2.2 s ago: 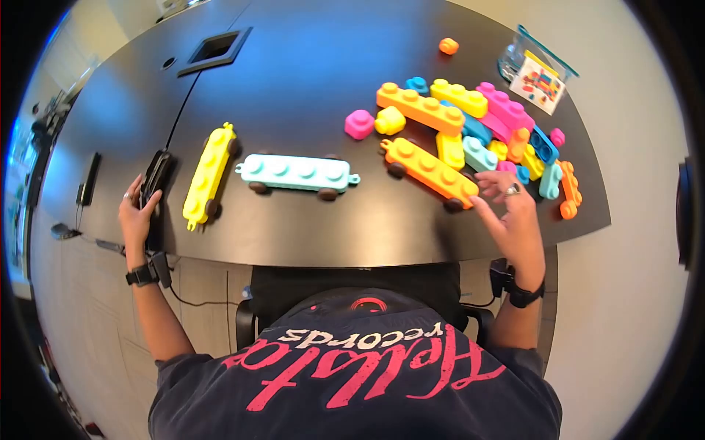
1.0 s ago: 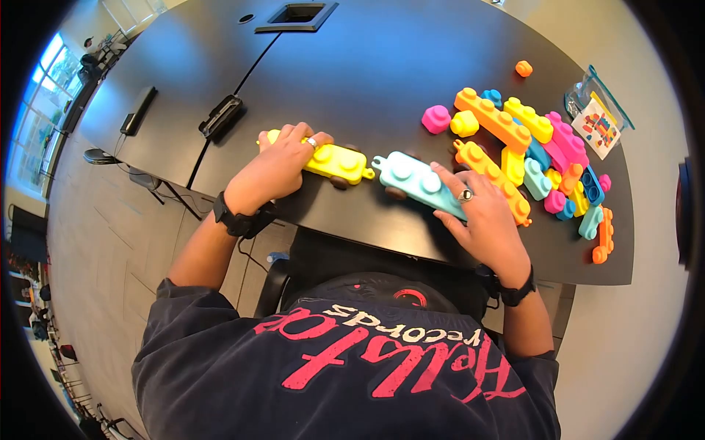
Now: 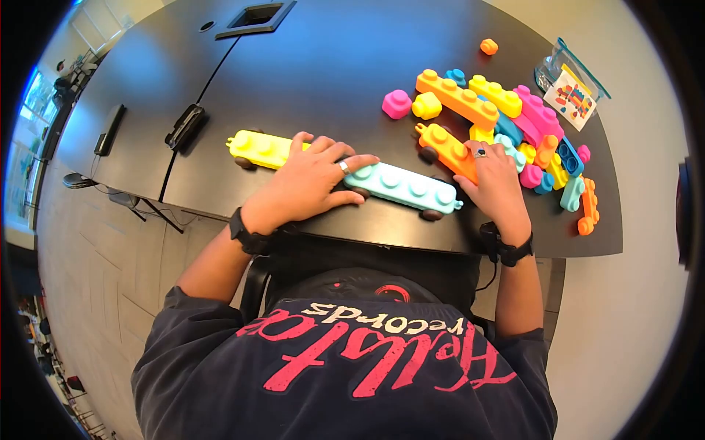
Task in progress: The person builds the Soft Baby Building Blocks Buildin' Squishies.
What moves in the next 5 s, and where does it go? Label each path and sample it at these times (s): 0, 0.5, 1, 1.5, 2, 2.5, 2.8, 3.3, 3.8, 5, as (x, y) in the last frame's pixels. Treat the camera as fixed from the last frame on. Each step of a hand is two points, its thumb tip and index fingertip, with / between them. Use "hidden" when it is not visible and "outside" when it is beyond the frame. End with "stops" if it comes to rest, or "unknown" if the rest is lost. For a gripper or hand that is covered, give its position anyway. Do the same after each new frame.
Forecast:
yellow wheeled train base: (278, 152) (259, 149) (262, 152) (297, 160) (319, 162) (328, 161) (330, 162) (287, 161) (302, 165) (332, 173)
light blue wheeled train base: (401, 187) (381, 179) (396, 185) (440, 190) (447, 198) stops
orange wheeled train base: (454, 154) (482, 206) (488, 220) (517, 208) (528, 209) (536, 220) stops
small pink block: (397, 104) (397, 104) (397, 104) (397, 104) (397, 104) (392, 106) (384, 98) (277, 151) (290, 150) (290, 150)
long pink three-stud block: (536, 111) (536, 111) (536, 111) (536, 111) (536, 111) (536, 111) (536, 111) (536, 111) (536, 111) (347, 154)
left hand: (361, 199)/(373, 155) (335, 189)/(352, 150) (348, 193)/(362, 153) (387, 204)/(404, 155) (300, 178)/(294, 122) (280, 175)/(285, 131) (285, 182)/(278, 129) (293, 181)/(264, 129) (294, 180)/(280, 137) (283, 165)/(286, 138)
right hand: (461, 175)/(468, 147) (494, 230)/(482, 189) (496, 240)/(483, 205) (522, 215)/(504, 186) (511, 223)/(518, 161) (398, 89)/(390, 86) (395, 100)/(393, 87) (278, 156)/(283, 140) (286, 166)/(288, 122) (370, 164)/(339, 136)

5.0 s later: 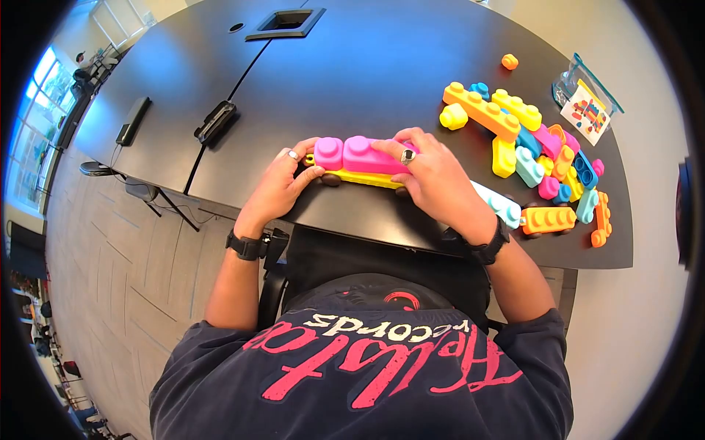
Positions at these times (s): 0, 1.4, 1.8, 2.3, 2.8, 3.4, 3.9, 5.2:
small yellow block: (454, 117) (450, 115) (434, 104) (354, 152) (352, 145) stops
light blue two-stud block: (587, 206) (587, 206) (587, 206) (587, 206) (587, 206) (587, 206) (603, 191) (390, 157)
right hand: (403, 168)/(376, 139) (465, 120)/(440, 103) (441, 115)/(426, 89) (355, 162)/(342, 133) (500, 104)/(501, 91) (599, 191)/(605, 182) (598, 194)/(615, 179) (403, 177)/(381, 120)

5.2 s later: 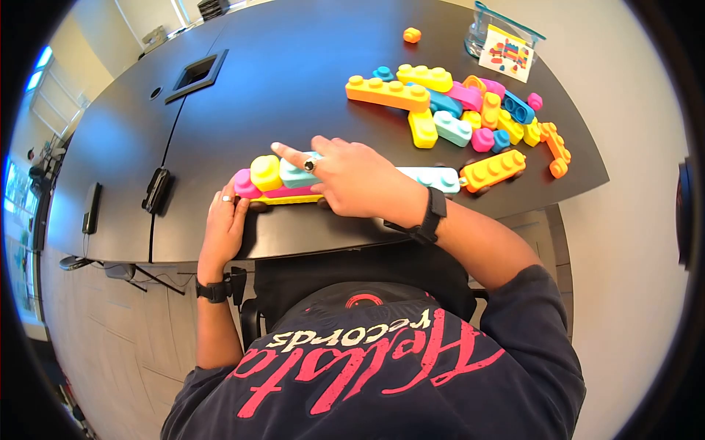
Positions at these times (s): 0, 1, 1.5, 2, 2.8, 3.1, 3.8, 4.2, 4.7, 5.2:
small orange block: (412, 35) (409, 32) (406, 35) (278, 142) (281, 154) stops
small orange block: (559, 168) (559, 168) (559, 168) (559, 168) (559, 168) (559, 168) (559, 168) (559, 168) (559, 168) (563, 153)
right hand: (320, 185)/(279, 143) (412, 37)/(410, 14) (405, 37)/(405, 26) (275, 160)/(275, 130) (293, 137)/(299, 93) (467, 62)/(479, 62) (453, 56)/(470, 64) (520, 82)/(519, 83) (566, 165)/(570, 149) (554, 155)/(567, 143)

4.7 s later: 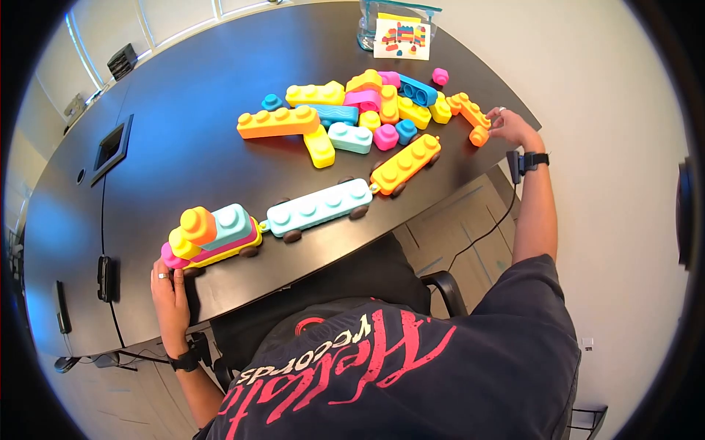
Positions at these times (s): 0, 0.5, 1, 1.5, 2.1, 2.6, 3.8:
small orange block: (479, 136) (480, 122) (301, 186) (214, 213) (212, 222) stops
right hand: (487, 132)/(488, 114) (472, 126)/(483, 109) (328, 201)/(306, 147) (224, 224)/(204, 185) (233, 235)/(214, 159) (415, 92)/(426, 79) (289, 124)/(265, 103)

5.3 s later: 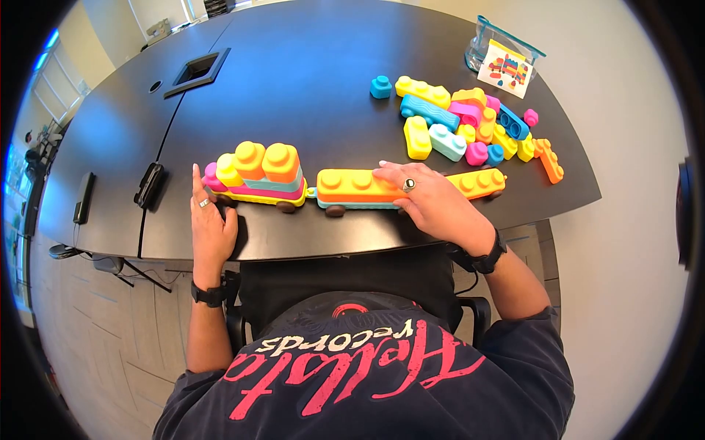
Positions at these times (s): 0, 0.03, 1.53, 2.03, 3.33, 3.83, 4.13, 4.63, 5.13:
small dark blue block: (381, 87) (381, 87) (355, 137) (328, 179) (333, 182) stops
long yellow three-stud block: (423, 91) (423, 91) (423, 91) (423, 91) (422, 90) (420, 61) (410, 155) (389, 177) (399, 179)
right hand: (399, 198)/(379, 168) (398, 199)/(378, 168) (350, 150)/(341, 119) (327, 196)/(320, 165) (421, 94)/(423, 75) (433, 68)/(422, 43) (436, 166)/(411, 132) (414, 188)/(384, 163) (469, 113)/(475, 100)

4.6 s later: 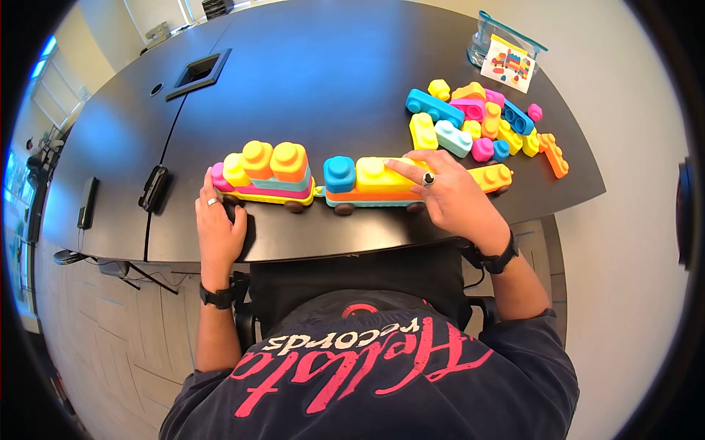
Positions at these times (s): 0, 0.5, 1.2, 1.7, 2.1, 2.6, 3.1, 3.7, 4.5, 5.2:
pink two-stud block: (467, 109) (468, 107) (400, 128) (359, 162) stops
pink two-stud block: (495, 99) (495, 99) (495, 99) (495, 99) (495, 99) (487, 96) (481, 93) (490, 87) (425, 152) (422, 160)
right hand: (420, 185)/(389, 159) (472, 108)/(479, 95) (423, 158)/(409, 113) (386, 189)/(360, 157) (378, 173)/(347, 144) (454, 87)/(460, 66) (480, 93)/(487, 87) (491, 84)/(497, 67) (448, 145)/(434, 131) (432, 180)/(425, 147)

